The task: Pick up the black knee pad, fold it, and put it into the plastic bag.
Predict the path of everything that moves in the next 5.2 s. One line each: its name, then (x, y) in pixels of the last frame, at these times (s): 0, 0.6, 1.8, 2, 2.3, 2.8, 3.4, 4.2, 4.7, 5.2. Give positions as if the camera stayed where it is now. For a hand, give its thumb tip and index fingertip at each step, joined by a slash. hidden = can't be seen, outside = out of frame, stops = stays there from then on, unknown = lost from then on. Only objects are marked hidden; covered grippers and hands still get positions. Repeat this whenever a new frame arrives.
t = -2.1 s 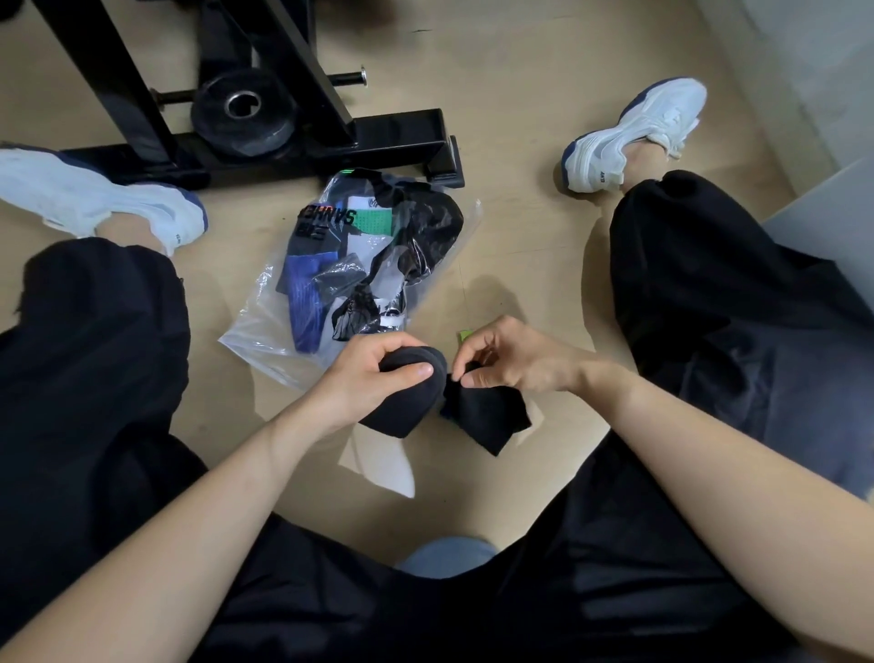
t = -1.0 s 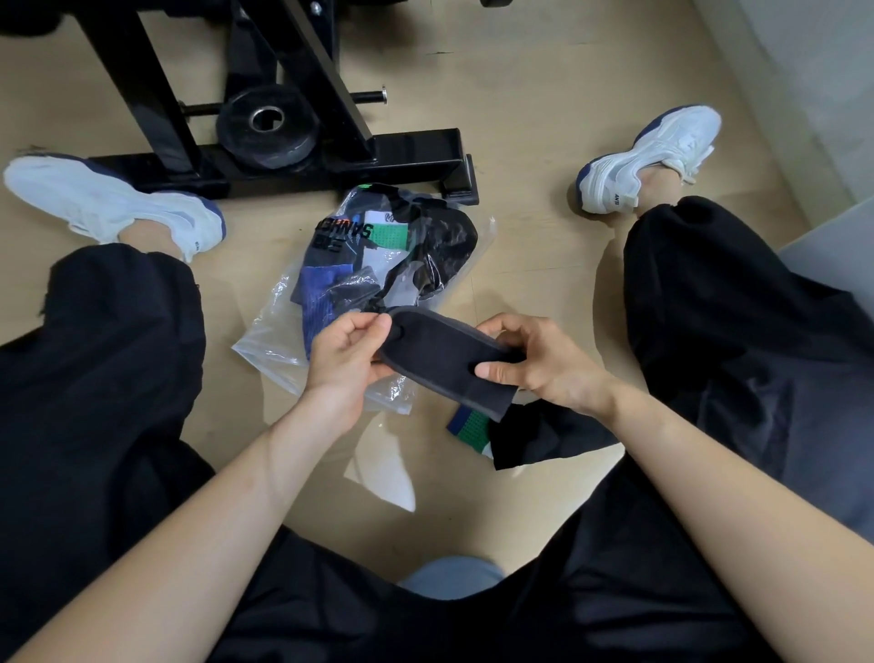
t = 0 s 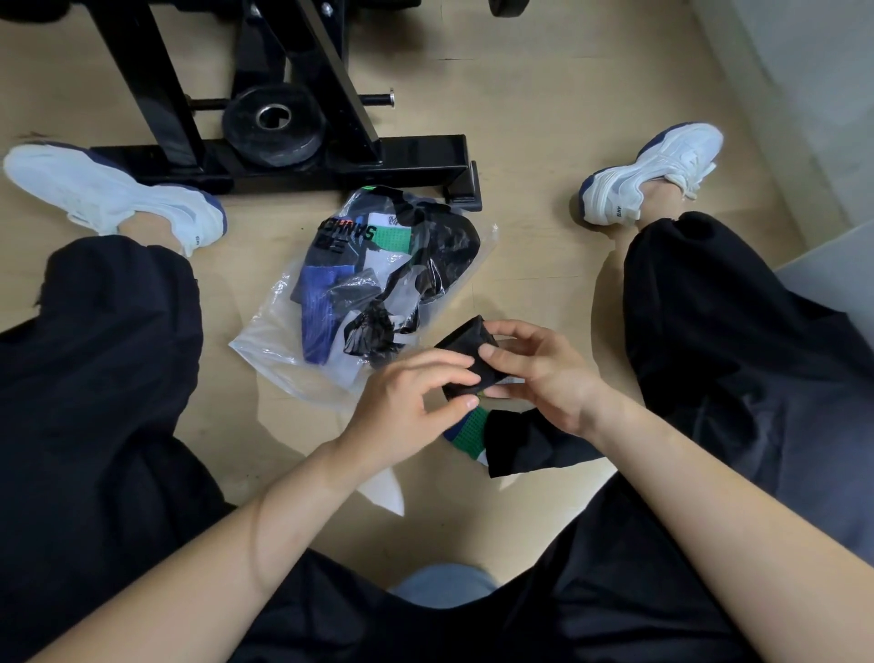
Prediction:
black knee pad with grey trim: (471, 353) (421, 396) (286, 372) (300, 374) (303, 382) (298, 391) (281, 354) (282, 338) (345, 329) (358, 334)
clear plastic zip bag: (371, 283) (371, 283) (358, 267) (355, 272) (362, 281) (360, 284) (369, 277) (357, 272) stops
left hand: (471, 395)/(473, 376) (443, 391)/(444, 362) (316, 363)/(310, 343) (320, 371)/(318, 363) (312, 380)/(302, 388) (313, 387)/(300, 383) (296, 361)/(279, 352) (298, 343)/(279, 323) (361, 339)/(347, 325) (364, 337)/(361, 317)
right hand: (481, 351)/(479, 333) (452, 393)/(447, 373) (366, 298)/(383, 315) (365, 318)/(384, 330) (381, 335)/(396, 346) (352, 356)/(324, 365) (376, 333)/(339, 295) (377, 316)/(328, 264) (398, 310)/(358, 253) (411, 313)/(375, 256)

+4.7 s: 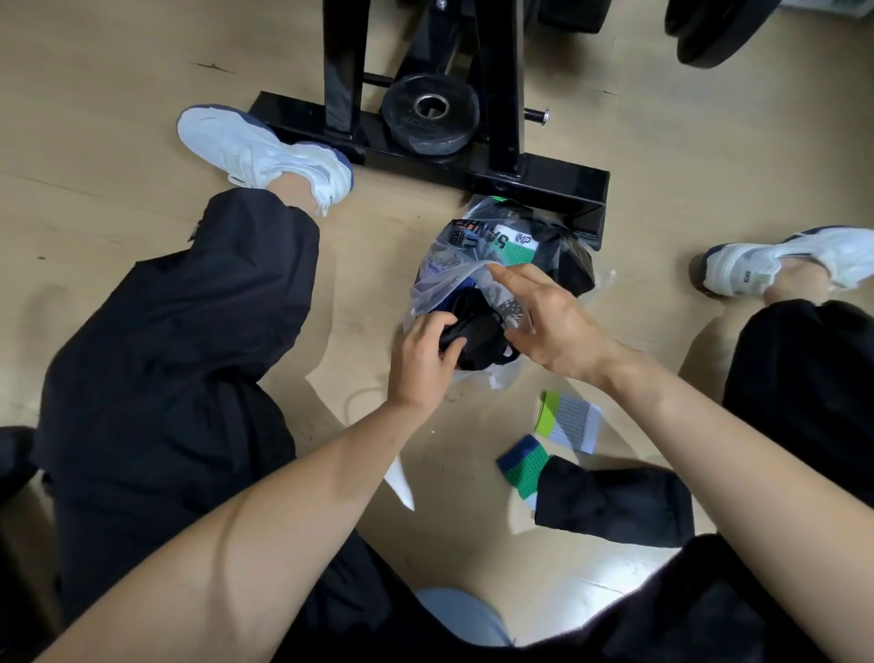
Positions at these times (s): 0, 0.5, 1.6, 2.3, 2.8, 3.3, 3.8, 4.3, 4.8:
black knee pad with grey trim: (471, 336) (484, 346) (489, 351) (500, 382) stops
black fabric knee pad: (613, 502) (613, 502) (613, 502) (613, 502) (609, 502) (553, 511) (566, 487) (605, 475) (652, 525)
clear plastic zip bag: (497, 280) (501, 279) (507, 299) (567, 330) stops
left hand: (457, 344)/(449, 326) (462, 344)/(466, 323) (495, 376)/(493, 336) (517, 475)/(519, 462) (560, 502)/(565, 446) (533, 479)/(521, 472) (461, 395)/(466, 384) (479, 387)/(483, 382) (520, 447)/(518, 381)
right hand: (512, 330)/(492, 263) (522, 337)/(506, 270) (529, 376)/(507, 311) (583, 480)/(585, 459) (595, 486)/(580, 474) (559, 508)/(558, 494) (602, 467)/(608, 463) (631, 420)/(636, 420) (621, 441)/(604, 439)

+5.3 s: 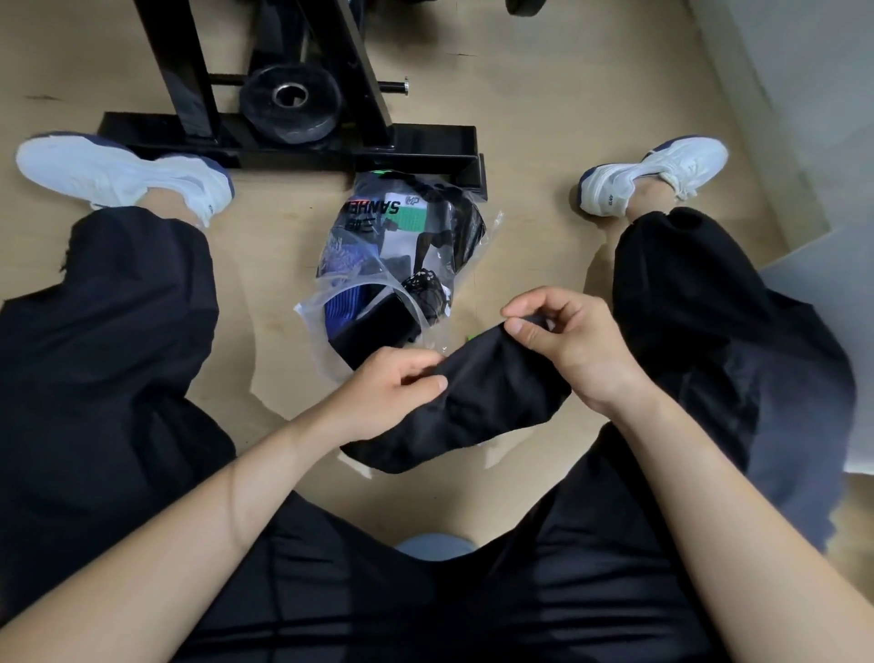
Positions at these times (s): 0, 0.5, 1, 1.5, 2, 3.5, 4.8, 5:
black fabric knee pad: (467, 396) (421, 345) (447, 339) (444, 359) (448, 378) (420, 362) (316, 350) (310, 350)
clear plastic zip bag: (396, 265) (396, 265) (396, 265) (396, 265) (396, 265) (396, 265) (375, 248) (370, 246)
left hand: (440, 381)/(429, 398) (410, 320)/(426, 301) (404, 324)/(386, 321) (412, 352)/(416, 338) (437, 365)/(435, 348) (437, 351)/(430, 330) (368, 360)/(355, 323) (361, 358)/(348, 326)
right hand: (507, 324)/(508, 318) (462, 373)/(470, 331) (483, 346)/(490, 318) (479, 356)/(478, 343) (464, 354)/(468, 356) (437, 382)/(446, 325) (400, 314)/(369, 299) (391, 293)/(353, 279)

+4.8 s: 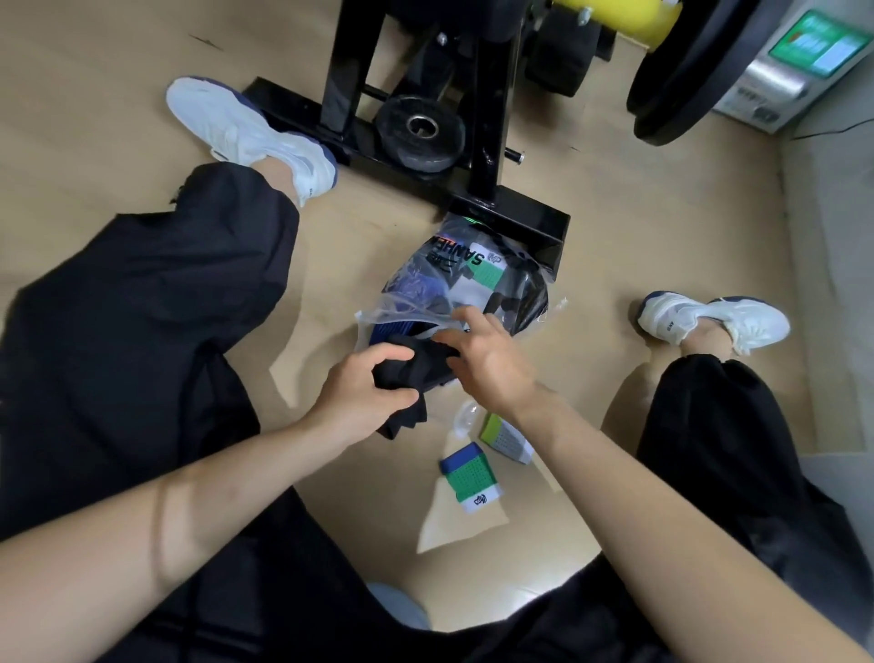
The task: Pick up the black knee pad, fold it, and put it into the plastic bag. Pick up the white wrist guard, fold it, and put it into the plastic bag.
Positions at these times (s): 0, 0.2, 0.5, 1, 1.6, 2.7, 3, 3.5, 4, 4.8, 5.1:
black fabric knee pad: (410, 380) (402, 378) (417, 367) (438, 339) (430, 346) (435, 336) stops
white wrist guard with lime cuff: (507, 437) (507, 437) (507, 437) (507, 437) (507, 437) (515, 427) (513, 435) (514, 381) (517, 391) (418, 374) (424, 358)
left hand: (418, 394)/(416, 354) (408, 388)/(407, 353) (424, 387)/(420, 341) (420, 376)/(436, 335) (435, 380)/(429, 355) (487, 413)/(487, 372) (502, 416)/(509, 401) (477, 373)/(483, 361) (471, 350)/(481, 367) (407, 393)/(422, 375) (415, 382)/(431, 356)
right hand: (455, 360)/(433, 335) (456, 337)/(426, 310) (456, 331)/(436, 283) (475, 338)/(451, 282) (476, 362)/(461, 316) (517, 428)/(529, 417) (509, 434)/(509, 418) (536, 392)/(534, 366) (542, 383)/(544, 387) (463, 378)/(456, 337) (486, 345)/(455, 304)

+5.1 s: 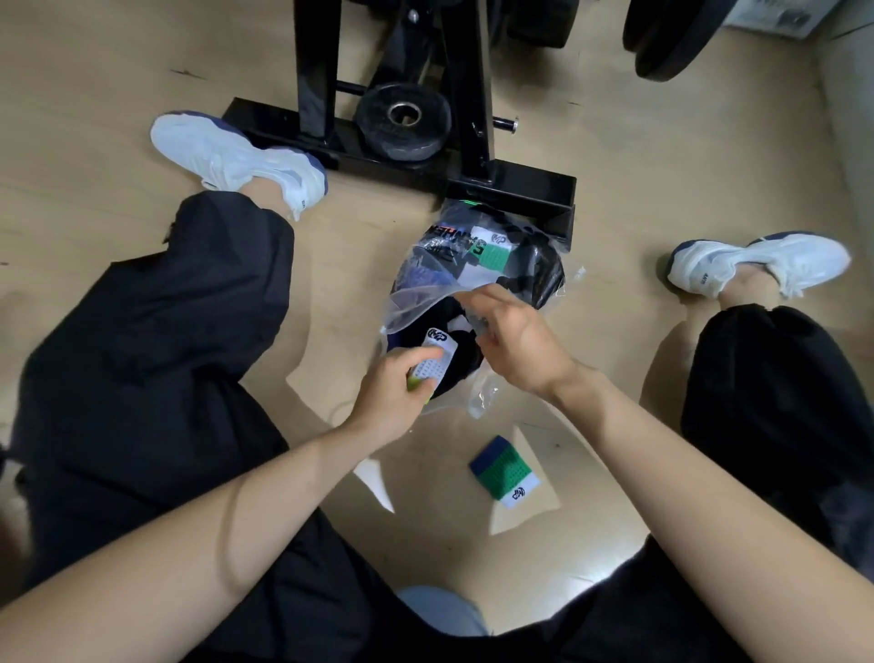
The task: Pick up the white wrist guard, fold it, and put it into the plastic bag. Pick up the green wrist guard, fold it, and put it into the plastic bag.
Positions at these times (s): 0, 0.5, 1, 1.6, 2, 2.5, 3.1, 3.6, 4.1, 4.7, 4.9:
white wrist guard with lime cuff: (433, 358) (453, 335) (466, 334) (475, 345) stops
green wrist guard with blue cuff: (504, 472) (504, 472) (504, 472) (504, 472) (501, 472) (510, 464) (494, 381) (502, 373) (509, 372) (494, 400) (463, 408)
left hand: (429, 383)/(442, 354) (444, 368)/(459, 339) (441, 377)/(463, 354) (449, 380)/(465, 352) (444, 405)/(442, 404) (485, 447)/(479, 414) (477, 385)/(470, 369) (480, 373)/(462, 360) (488, 395)/(500, 375) (493, 425)/(504, 381) (464, 429)/(478, 391)
right hand: (496, 335)/(457, 296) (498, 341)/(474, 296) (496, 344)/(472, 299) (514, 358)/(506, 342) (497, 469)/(505, 445) (511, 454)/(516, 439) (508, 407)/(521, 388) (514, 394)/(527, 378) (511, 390)/(513, 373) (509, 401)/(496, 401) (496, 403)/(497, 396)

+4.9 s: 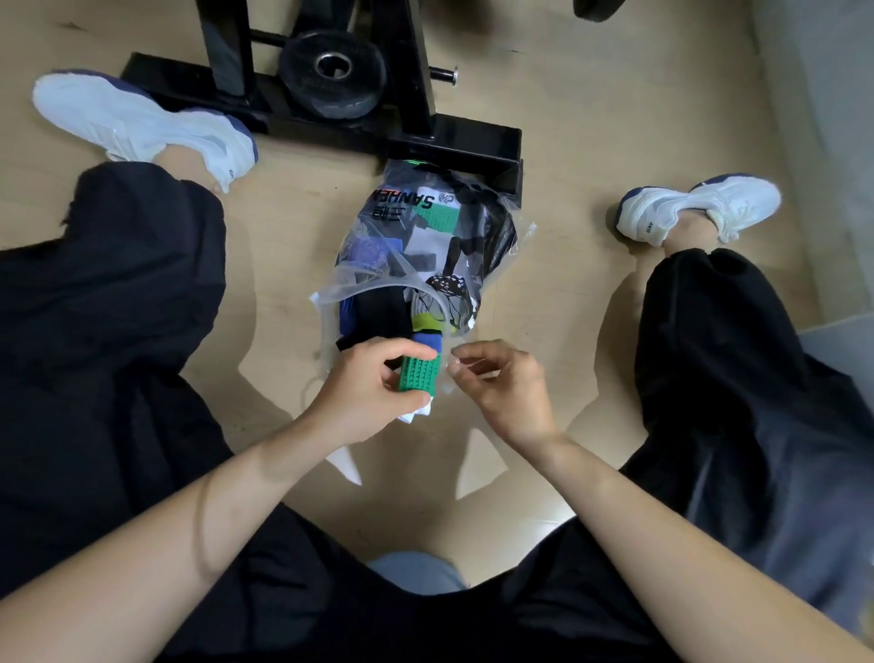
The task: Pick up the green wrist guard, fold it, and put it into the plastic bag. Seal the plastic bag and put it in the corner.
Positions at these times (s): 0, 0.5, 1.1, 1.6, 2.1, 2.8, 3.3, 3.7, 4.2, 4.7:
green wrist guard with blue cuff: (419, 375) (395, 344) (415, 280) (412, 295) (430, 288) (430, 288) hidden hidden hidden hidden
clear plastic zip bag: (423, 250) (419, 247) (417, 246) (407, 247) (423, 257) (427, 266) (468, 218) (451, 274) (471, 273) (476, 274)
left hand: (423, 396)/(434, 355) (403, 367)/(407, 329) (418, 308)/(424, 279) (406, 334)/(417, 316) (317, 286)/(304, 303) (305, 289)/(310, 291) (287, 118)/(298, 122) (297, 108)/(305, 111) (419, 170)/(400, 132) (669, 246)/(673, 222)
right hand: (453, 365)/(453, 359) (458, 302)/(407, 269) (457, 282)/(404, 244) (449, 306)/(426, 282) (439, 347)/(442, 366) (479, 349)/(488, 340) (639, 237)/(656, 218) (632, 232)/(636, 206) (652, 235)/(654, 236) (652, 253)/(648, 252)

